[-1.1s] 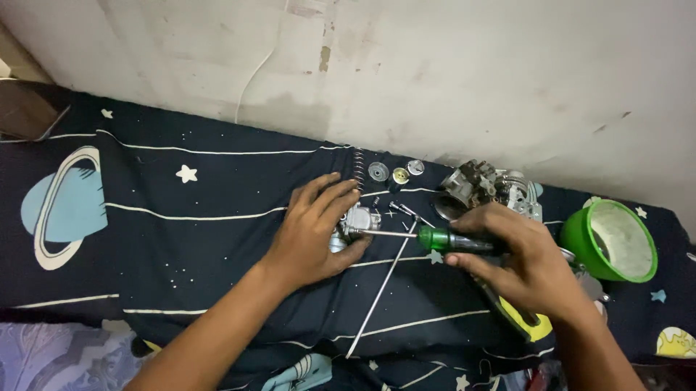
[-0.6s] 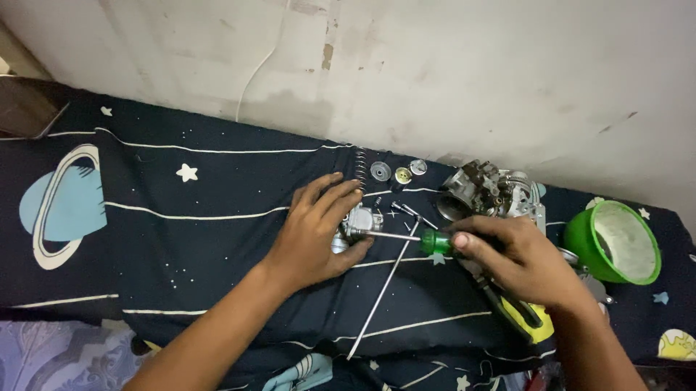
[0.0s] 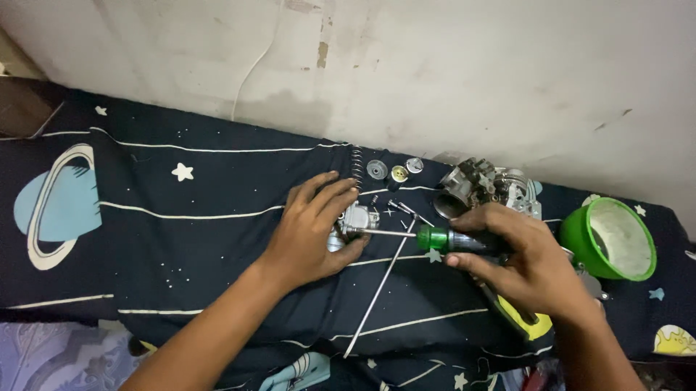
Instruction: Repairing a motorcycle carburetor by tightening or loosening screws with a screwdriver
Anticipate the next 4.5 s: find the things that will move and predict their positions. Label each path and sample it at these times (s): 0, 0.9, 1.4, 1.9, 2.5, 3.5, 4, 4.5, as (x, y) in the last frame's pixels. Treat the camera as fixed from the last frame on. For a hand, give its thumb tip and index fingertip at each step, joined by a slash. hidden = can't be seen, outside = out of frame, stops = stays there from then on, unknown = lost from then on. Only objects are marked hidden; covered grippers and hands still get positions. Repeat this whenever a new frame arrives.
right hand: (448, 266)/(452, 231) (447, 269)/(455, 236) (447, 262)/(450, 236) (445, 270)/(456, 231) (445, 248)/(439, 227) (444, 263)/(448, 231) (445, 243)/(435, 231) (441, 262)/(435, 239)

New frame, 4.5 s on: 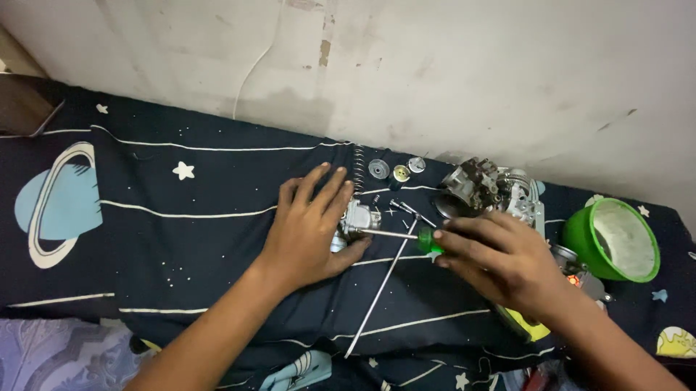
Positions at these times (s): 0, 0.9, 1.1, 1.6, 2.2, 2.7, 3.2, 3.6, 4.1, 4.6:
green-handled screwdriver: (430, 240) (427, 247) stops
right hand: (441, 263)/(436, 239) (435, 280)/(436, 241) (434, 269)/(425, 238) (431, 271)/(414, 236) (429, 267)/(413, 237) (446, 256)/(409, 249) (429, 252)/(404, 243) (440, 289)/(425, 242) (453, 264)/(422, 243) (429, 269)/(418, 237)

